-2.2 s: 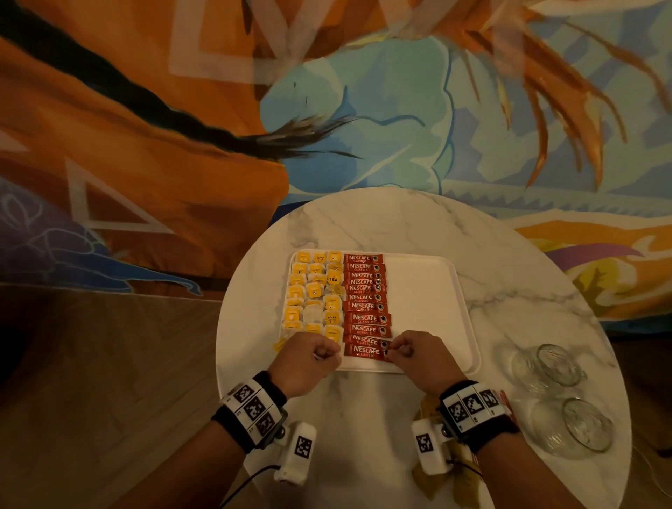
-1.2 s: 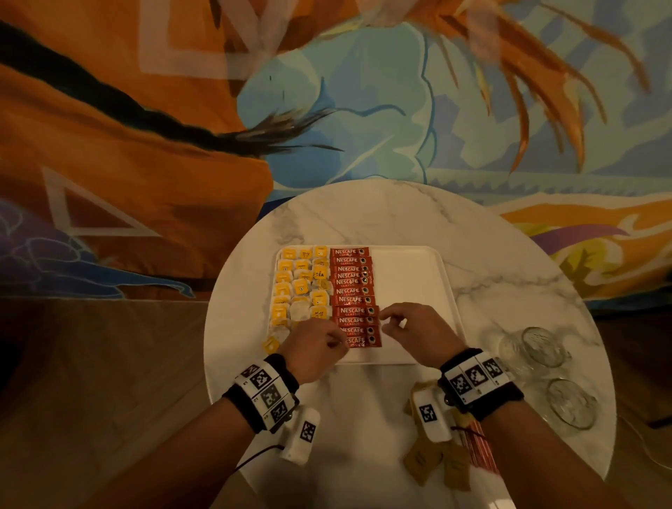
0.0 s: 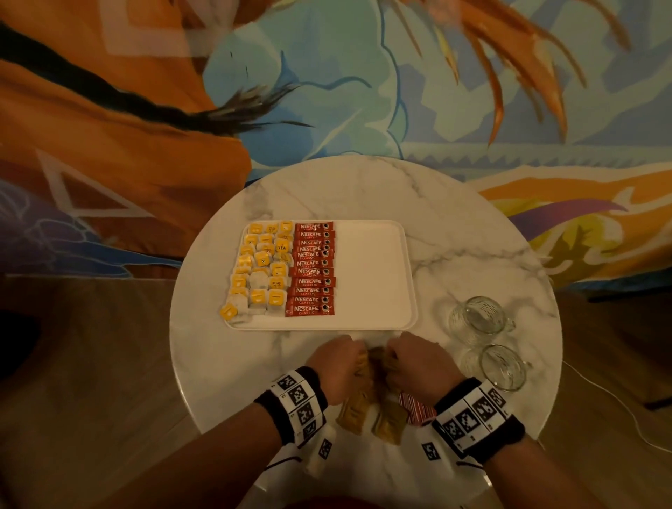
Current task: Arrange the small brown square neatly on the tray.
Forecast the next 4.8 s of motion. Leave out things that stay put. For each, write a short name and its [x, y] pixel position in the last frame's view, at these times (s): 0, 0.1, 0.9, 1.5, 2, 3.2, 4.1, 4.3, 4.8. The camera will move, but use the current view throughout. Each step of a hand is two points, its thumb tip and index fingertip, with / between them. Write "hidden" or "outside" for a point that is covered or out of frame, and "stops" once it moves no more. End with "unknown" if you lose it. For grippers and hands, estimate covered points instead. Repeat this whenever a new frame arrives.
small brown square packet: hidden hidden hidden hidden hidden hidden [330, 268] [341, 243] [358, 232]
left hand: [370, 378]/[363, 371] [365, 375]/[359, 374] [354, 358]/[358, 361] [334, 322]/[357, 332] [338, 329]/[344, 319] [312, 283]/[318, 271] [318, 279]/[317, 269] [319, 280]/[318, 265] [320, 278]/[316, 260]
right hand: [390, 368]/[391, 361] [390, 371]/[392, 363] [377, 356]/[380, 350] [349, 343]/[347, 329] [353, 319]/[350, 319] [350, 227]/[353, 229] [333, 274]/[335, 279] [350, 246]/[348, 250] [364, 228]/[366, 227]

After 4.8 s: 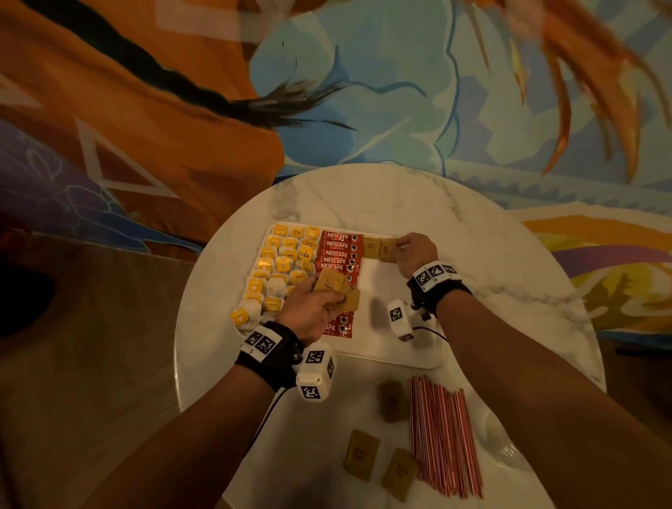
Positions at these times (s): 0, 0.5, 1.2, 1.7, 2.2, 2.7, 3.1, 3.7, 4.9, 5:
small brown square packet: hidden hidden [373, 277] [365, 266] [365, 259] stops
small brown square packet: hidden hidden hidden hidden hidden [333, 289] [361, 275] [354, 294] [379, 258] [380, 258]
left hand: [343, 297]/[340, 275] [341, 283]/[343, 272] [334, 279]/[336, 268] [327, 283]/[331, 266] [329, 284]/[333, 267] [329, 273]/[342, 267] [344, 281]/[351, 271] [345, 272]/[351, 268] [334, 274]/[338, 272] [332, 274]/[336, 272]
right hand: [395, 246]/[397, 246] [364, 260]/[368, 275] [388, 280]/[380, 281] [374, 272]/[371, 279] [366, 262]/[363, 271] [340, 289]/[342, 282] [363, 273]/[360, 264] [360, 290]/[355, 294] [364, 271]/[359, 267] [360, 268]/[357, 265]

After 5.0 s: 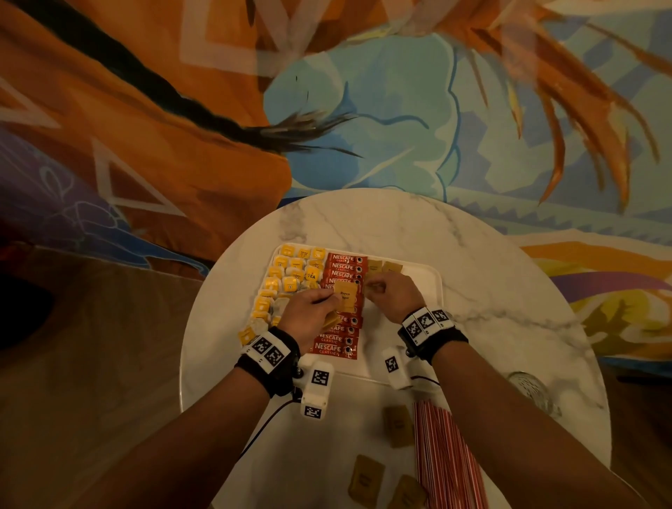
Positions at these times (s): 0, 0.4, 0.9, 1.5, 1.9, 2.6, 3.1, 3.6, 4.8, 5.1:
small brown square packet: [346, 296] [352, 301] [371, 298] stops
small brown square packet: hidden hidden hidden [349, 320] [364, 312] [392, 305] stops
small brown square packet: hidden hidden hidden hidden [335, 317] [347, 315] [361, 316] [371, 320] stops
small brown square packet: [398, 426] [398, 426] [398, 426] [398, 426] [398, 426] [398, 426] [398, 426] [398, 426] [406, 436] [405, 439]
left hand: [339, 295]/[343, 293] [343, 304]/[348, 300] [340, 320]/[340, 295] [348, 312]/[345, 308] [337, 314]/[341, 305] [342, 318]/[345, 312] [352, 314]/[353, 307] [350, 323]/[351, 317] [374, 475]/[377, 438] [375, 494]/[365, 473]
right hand: [366, 290]/[362, 287] [358, 297]/[356, 311] [379, 297]/[378, 308] [364, 294]/[366, 313] [372, 312]/[369, 316] [399, 305]/[403, 313] [369, 313]/[370, 328] [376, 318]/[377, 333] [400, 434]/[390, 412] [399, 430]/[396, 418]

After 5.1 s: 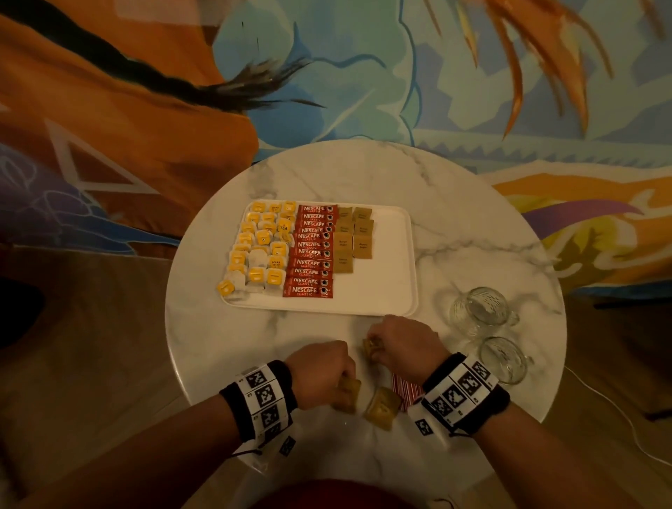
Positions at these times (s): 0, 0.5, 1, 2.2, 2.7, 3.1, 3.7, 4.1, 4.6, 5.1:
small brown square packet: [382, 407] [382, 407] [383, 408] [351, 359] [341, 305] [339, 280] [360, 259] stops
small brown square packet: [372, 348] [357, 348] [345, 350] [325, 352] [315, 315] [316, 300] [318, 280] hidden hidden hidden
small brown square packet: [346, 394] [345, 349] [344, 365] [325, 354] [314, 317] [316, 302] [319, 282] hidden hidden hidden
left hand: [355, 404]/[347, 391] [342, 349]/[348, 342] [350, 365]/[365, 343] [342, 371]/[351, 349] [336, 320]/[336, 321] [337, 297]/[336, 296] [331, 294]/[334, 275] [337, 260]/[336, 246] [340, 258]/[346, 244] [339, 256]/[344, 240]
right hand: [374, 351]/[372, 342] [357, 358]/[356, 351] [375, 381]/[378, 365] [350, 355]/[352, 350] [348, 310]/[347, 308] [350, 286]/[347, 291] [374, 262]/[377, 279] [372, 248]/[373, 246] [371, 232]/[372, 233] [370, 218]/[370, 217]

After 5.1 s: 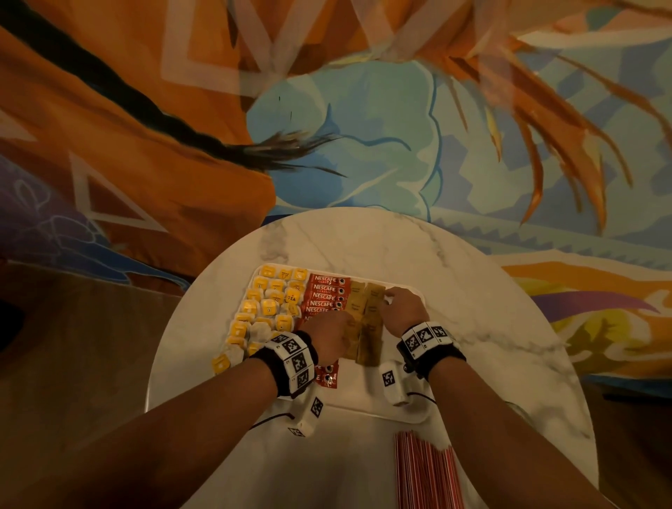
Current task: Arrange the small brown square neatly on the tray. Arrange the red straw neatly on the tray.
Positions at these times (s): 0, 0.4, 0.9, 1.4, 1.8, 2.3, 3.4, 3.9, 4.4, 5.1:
small brown square packet: hidden hidden hidden [339, 329] [350, 351] [350, 358] [347, 371] stops
small brown square packet: hidden hidden hidden hidden hidden [312, 352] [360, 355] [370, 376] stops
bunch of red straws: [426, 472] [426, 472] [426, 472] [426, 472] [426, 472] [426, 472] [426, 472] [426, 472] [426, 472] [431, 507]
left hand: [348, 339]/[354, 320] [345, 339]/[348, 320] [338, 345]/[347, 327] [338, 338]/[343, 321] [320, 351]/[332, 325] [320, 322]/[333, 330] [353, 346]/[353, 344] [338, 381]/[347, 366] [342, 383]/[346, 371] [398, 502]/[423, 452]
right hand: [384, 300]/[384, 296] [376, 289]/[367, 291] [358, 291]/[350, 292] [347, 329]/[350, 343] [356, 352]/[361, 367] [352, 362]/[359, 368] [372, 349]/[368, 356] [382, 373]/[381, 391] [388, 374]/[391, 380] [446, 478]/[456, 490]

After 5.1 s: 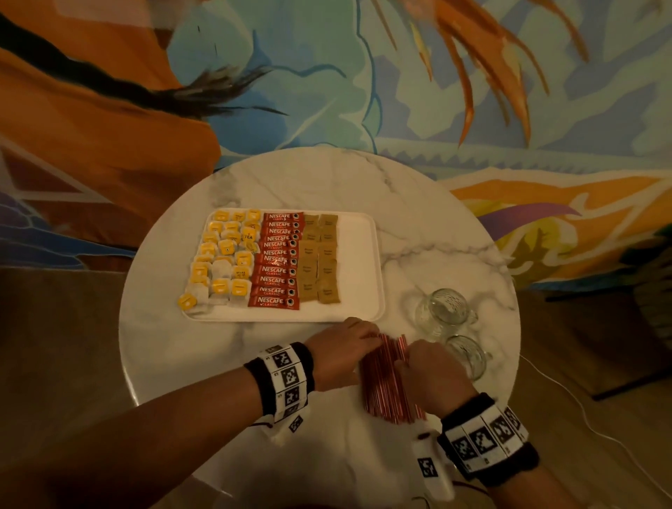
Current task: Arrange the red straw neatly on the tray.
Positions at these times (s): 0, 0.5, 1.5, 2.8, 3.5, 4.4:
bunch of red straws: [388, 378] [339, 370] [314, 323] [277, 259] [277, 248] [298, 286]
left hand: [361, 379]/[379, 340] [334, 371]/[339, 349] [312, 327]/[310, 318] [270, 224]/[281, 252] [273, 218]/[307, 230] [323, 277]/[309, 294]
right hand: [398, 354]/[408, 362] [331, 385]/[334, 350] [320, 333]/[318, 330] [311, 291]/[307, 307] [334, 250]/[304, 265] [300, 233]/[285, 204]

